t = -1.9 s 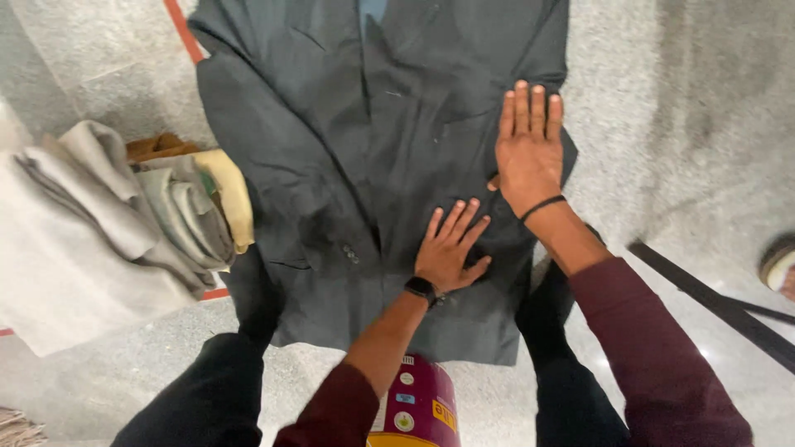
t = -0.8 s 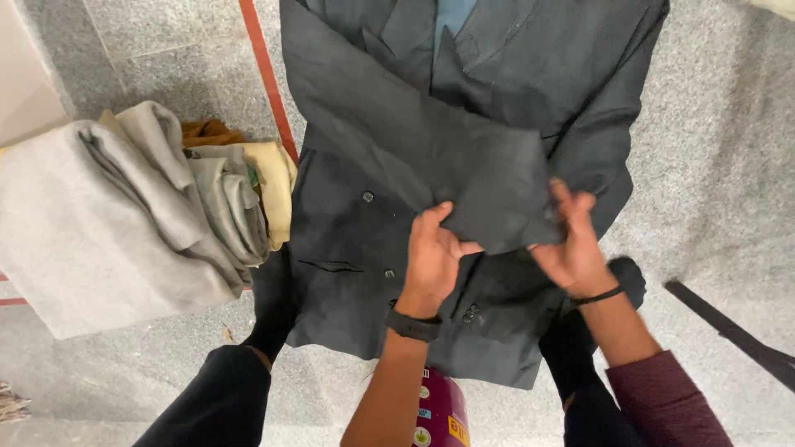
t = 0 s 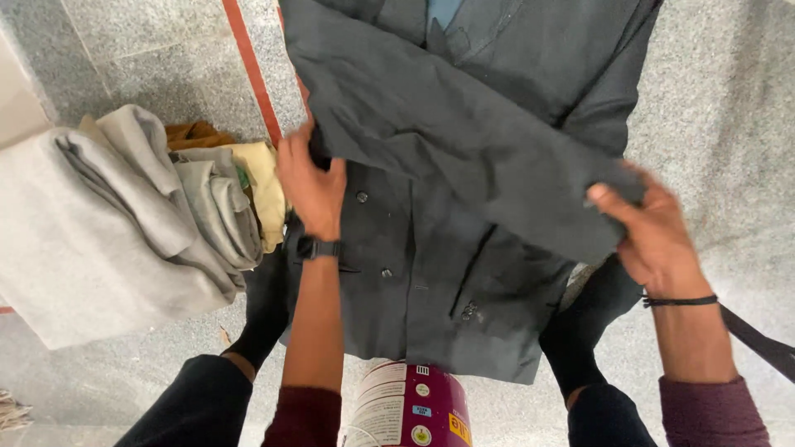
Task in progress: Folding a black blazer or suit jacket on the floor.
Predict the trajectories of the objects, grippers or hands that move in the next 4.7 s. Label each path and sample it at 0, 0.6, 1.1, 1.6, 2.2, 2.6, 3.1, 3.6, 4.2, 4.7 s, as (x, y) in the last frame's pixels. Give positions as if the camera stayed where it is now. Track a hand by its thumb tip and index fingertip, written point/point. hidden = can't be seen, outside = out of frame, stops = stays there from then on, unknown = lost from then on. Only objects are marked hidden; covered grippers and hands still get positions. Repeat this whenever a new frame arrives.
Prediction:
black blazer: (441, 168) (436, 163) (441, 154) (439, 169) (436, 163) (440, 175) (438, 178) (458, 177) (451, 174) (448, 156)
left hand: (333, 149)/(309, 119) outside/(263, 9) (304, 5)/outside (307, 55)/(303, 40) (324, 83)/(315, 43) (342, 117)/(326, 70) (349, 233)/(326, 252) (345, 285)/(335, 257) (342, 59)/(326, 24) (383, 53)/outside
right hand: (595, 193)/(612, 162) (498, 239)/(497, 214) (468, 272)/(451, 241) (449, 290)/(429, 260) (417, 318)/(426, 314) (426, 292)/(439, 287) (409, 286)/(419, 256) (412, 308)/(408, 295) (446, 286)/(449, 287) (460, 251)/(452, 247)

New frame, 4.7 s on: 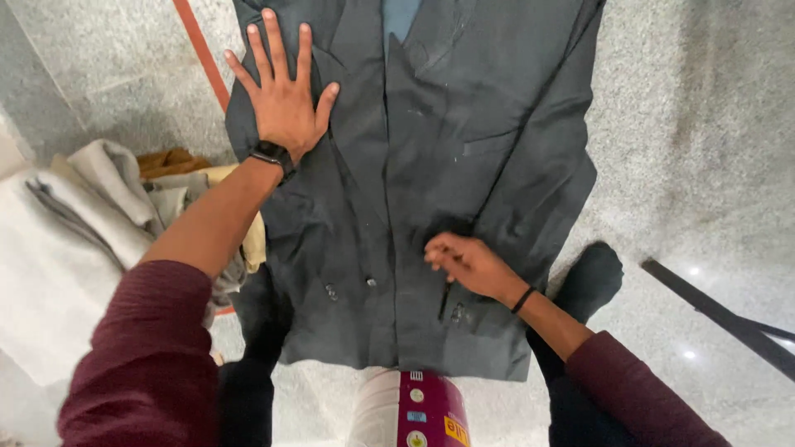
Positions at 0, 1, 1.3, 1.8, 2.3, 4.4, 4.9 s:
left hand: (335, 84)/(304, 33) (331, 89)/(301, 50) (365, 51)/(338, 40) (365, 26)/(349, 26) (383, 41)/(374, 33) unknown
right hand: (433, 263)/(427, 261) (435, 79)/(479, 4) (436, 77)/(478, 4) (431, 87)/(453, 22) (419, 87)/(408, 80) unknown

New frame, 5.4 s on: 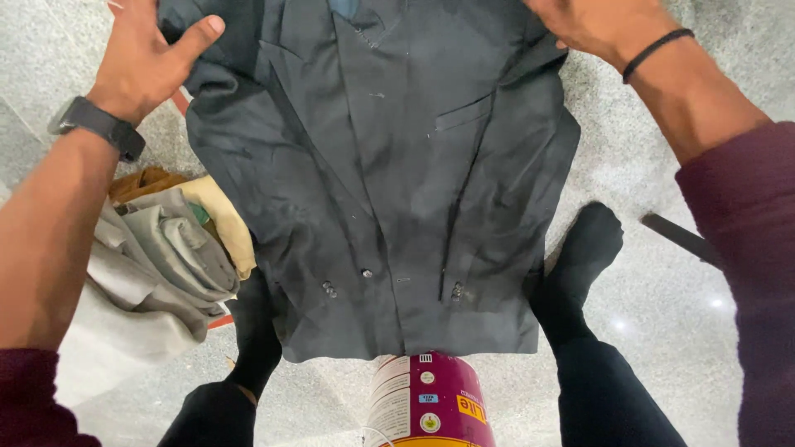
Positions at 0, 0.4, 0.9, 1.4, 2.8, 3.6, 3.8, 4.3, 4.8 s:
black blazer: (385, 149) (389, 164) (400, 217) (402, 222) (404, 215) (402, 214) (399, 216) (431, 172) (425, 152)
left hand: (211, 33)/outside (220, 112)/(168, 73) (240, 244)/(237, 221) (303, 236)/(297, 206) (415, 194)/(428, 153) (411, 193)/(424, 152) (422, 194)/(428, 152) (506, 164)/(502, 122) (503, 106)/(513, 79)
right hand: outside/(545, 6) (549, 68)/(584, 28) (565, 208)/(566, 178) (521, 232)/(515, 199) (539, 145)/(609, 88) (517, 195)/(549, 135) (517, 199)/(549, 134) (572, 147)/(606, 101) (540, 137)/(591, 80)

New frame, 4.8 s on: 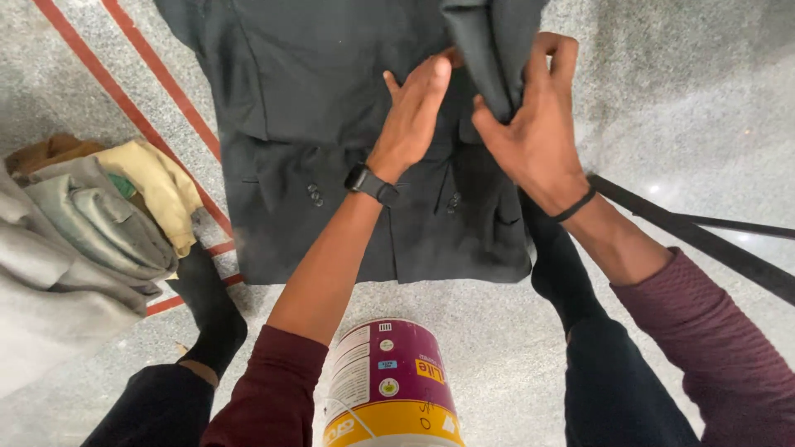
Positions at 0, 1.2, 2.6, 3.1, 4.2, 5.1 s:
black blazer: (370, 124) (351, 122) (348, 128) (347, 136) (401, 128) (435, 138)
left hand: (445, 74)/(457, 48) (369, 41)/(356, 25) (260, 203)/(221, 203) (279, 233)/(272, 229) (424, 266)/(428, 254) (451, 115)/(455, 63)
right hand: (482, 104)/(527, 42) (394, 161)/(399, 119) unknown

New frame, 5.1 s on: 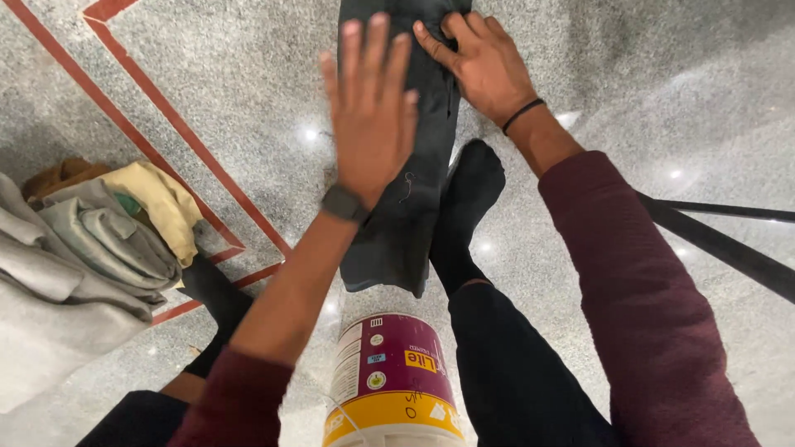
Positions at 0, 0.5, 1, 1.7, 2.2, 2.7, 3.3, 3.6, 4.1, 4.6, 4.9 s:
black blazer: (400, 130) (395, 121) (411, 149) (368, 116) (357, 111) (356, 113) (363, 105) (362, 110) (364, 102) stops
left hand: (409, 107)/(403, 57) (401, 248)/(404, 213) (441, 122)/(415, 69) (400, 149)/(385, 103) (379, 186)/(374, 148) (411, 186)/(379, 135) (388, 151)/(381, 134) (395, 126)/(397, 122) (407, 139)/(399, 134) (413, 127)/(412, 126) (419, 137)/(413, 135)
right hand: (450, 50)/(416, 26) (447, 39)/(405, 30) (388, 116)/(375, 70) (379, 63)/(372, 1) (362, 75)/outside (357, 69)/outside (374, 76)/(376, 4) (375, 78)/(376, 6) (376, 72)/(378, 6) (336, 227)/(351, 185) (351, 223)/(359, 190)

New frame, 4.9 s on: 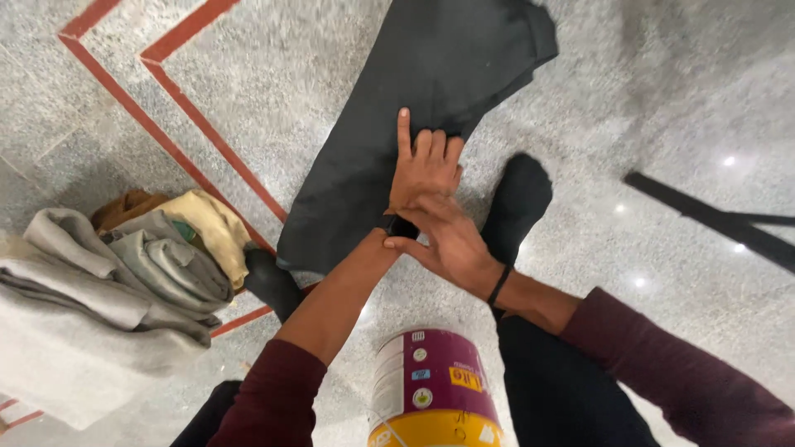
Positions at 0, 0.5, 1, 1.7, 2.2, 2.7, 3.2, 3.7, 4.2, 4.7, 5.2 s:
black blazer: (404, 122) (402, 137) (411, 130) (410, 146) (414, 134) (404, 129) (407, 126) (395, 129) (400, 131) (410, 133) (401, 92)
left hand: (453, 157)/(448, 157) (455, 162)/(447, 156) (439, 187)/(424, 143) (429, 205)/(412, 162) (427, 201)/(406, 161) (415, 208)/(405, 148) (415, 213)/(401, 151) (414, 226)/(399, 149) (416, 226)/(403, 152) (462, 124)/(430, 76) (459, 130)/(436, 55)
right hand: (389, 251)/(396, 217) (393, 255)/(405, 210) (452, 78)/(503, 1) (437, 135)/(470, 83) (356, 268)/(351, 244) (345, 270)/(349, 242) (367, 268)/(358, 216) (452, 77)/(488, 4) (465, 88)/(497, 6) (497, 66)/(531, 9) (517, 88)/outside

